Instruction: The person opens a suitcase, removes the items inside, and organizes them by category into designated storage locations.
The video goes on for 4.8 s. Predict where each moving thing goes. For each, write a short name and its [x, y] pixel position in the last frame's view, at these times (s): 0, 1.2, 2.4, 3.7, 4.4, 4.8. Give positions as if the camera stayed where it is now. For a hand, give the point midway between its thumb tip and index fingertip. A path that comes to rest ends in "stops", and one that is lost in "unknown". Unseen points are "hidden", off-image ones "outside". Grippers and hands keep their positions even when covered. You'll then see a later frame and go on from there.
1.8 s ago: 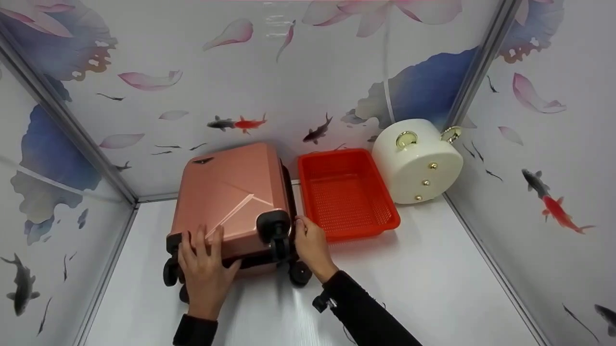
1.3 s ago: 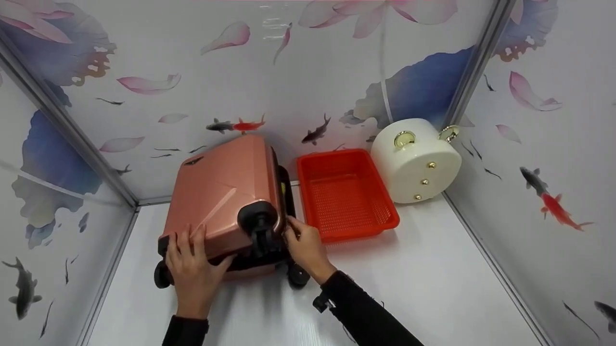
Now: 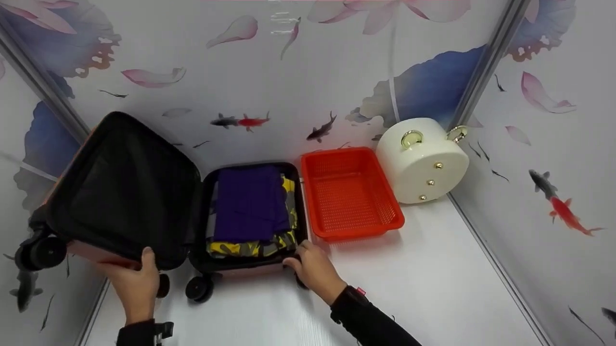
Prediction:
pink wheeled suitcase: [183, 213] [193, 232] stops
left hand: [130, 248] [148, 277] [204, 256] [215, 257] [215, 256] [233, 240]
right hand: [295, 257] [298, 257] [297, 255] [297, 254] [294, 244] [298, 224]

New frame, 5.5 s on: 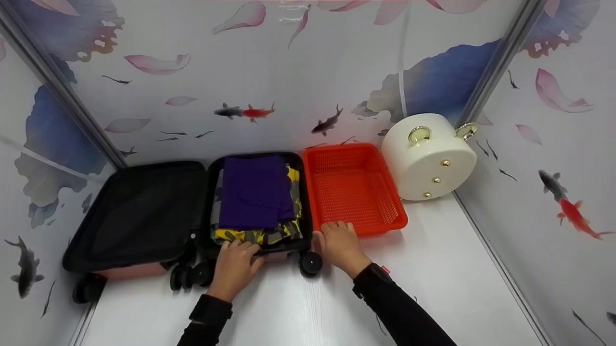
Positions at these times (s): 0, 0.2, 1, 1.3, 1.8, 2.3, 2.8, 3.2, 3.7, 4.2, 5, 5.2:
red plastic basket: [354, 190] [355, 194] [359, 206] stops
folded purple garment: [255, 193] [255, 193] [255, 193] [255, 193] [259, 204] [258, 204] [259, 203] [261, 200] [276, 197] [319, 176] [360, 209] [356, 208]
left hand: [268, 254] [268, 257] [268, 270] [258, 229] [236, 200] [232, 206] [235, 202] [237, 195] [252, 181] [293, 168] [330, 214] [321, 212]
right hand: [323, 234] [323, 239] [324, 251] [317, 224] [294, 202] [291, 202] [287, 200] [289, 200] [299, 191] [331, 173] [375, 195] [373, 192]

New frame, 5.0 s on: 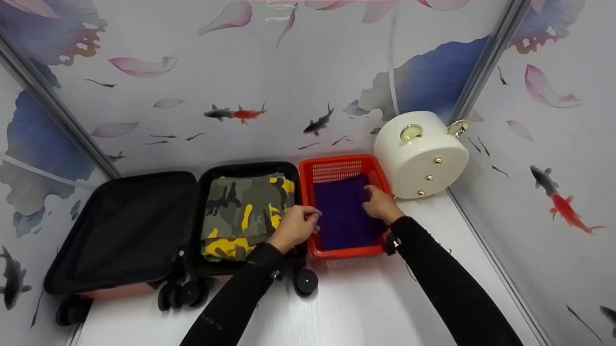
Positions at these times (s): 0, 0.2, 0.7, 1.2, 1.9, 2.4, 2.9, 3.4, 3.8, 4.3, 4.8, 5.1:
folded grey and yellow camouflage garment: [247, 215] [247, 215] [247, 215] [249, 216] [249, 213] [251, 209] [260, 198] [301, 190] [328, 197] [336, 207] [324, 211] [324, 211]
left hand: [323, 215] [313, 213] [250, 197] [226, 210] [222, 201] [232, 202] [246, 188] [289, 187] [316, 197] [323, 212] [277, 192] [243, 197]
right hand: [369, 194] [366, 191] [302, 196] [286, 211] [289, 208] [288, 201] [302, 189] [343, 181] [368, 187] [372, 201] [332, 193] [293, 206]

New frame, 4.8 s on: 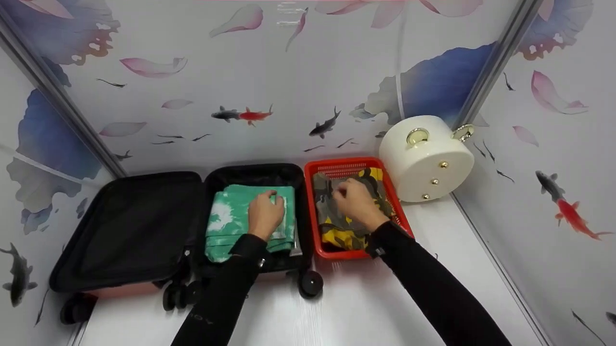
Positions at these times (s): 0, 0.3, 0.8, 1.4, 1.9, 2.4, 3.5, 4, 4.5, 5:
folded green and white tie-dye garment: [246, 222] [246, 222] [254, 220] [255, 223] [255, 227] [262, 207] [334, 188] [345, 196] [346, 201] [343, 195]
left hand: [284, 193] [249, 198] [231, 212] [231, 215] [238, 217] [246, 195] [317, 186] [326, 199] [324, 202] [305, 200]
right hand: [338, 196] [299, 208] [286, 215] [286, 219] [282, 222] [293, 204] [364, 177] [376, 188] [380, 197] [360, 199]

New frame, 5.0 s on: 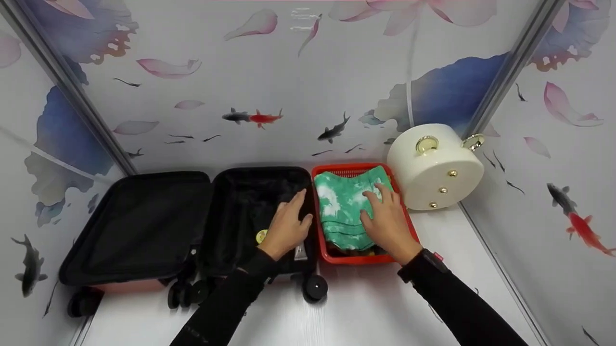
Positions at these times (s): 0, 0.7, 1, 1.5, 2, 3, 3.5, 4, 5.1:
red plastic basket: [365, 213] [365, 213] [366, 213] [363, 208] [360, 198] stops
left hand: [312, 204] [285, 271] [287, 276] stops
right hand: [367, 205] [349, 262] [348, 262] [347, 256] [344, 241] [343, 238] [351, 225] [416, 148] [426, 148]

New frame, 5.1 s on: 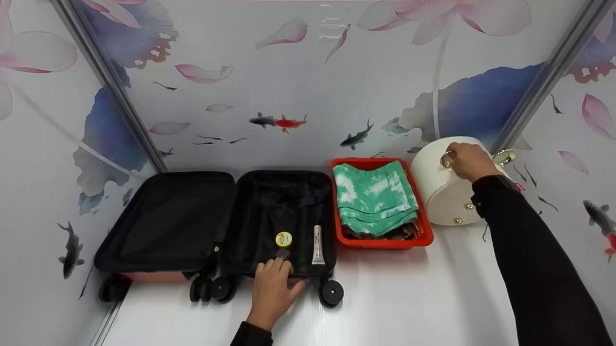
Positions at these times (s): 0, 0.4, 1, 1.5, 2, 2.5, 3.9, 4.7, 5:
round white cosmetic case with gold handle: [456, 182] [461, 188] [471, 204] [477, 217] [488, 234] [488, 254] [474, 290] [443, 291] [437, 291]
right hand: [452, 159] [454, 165] [461, 181] [468, 193] [470, 205] [473, 213] [453, 227] [423, 226] [422, 228]

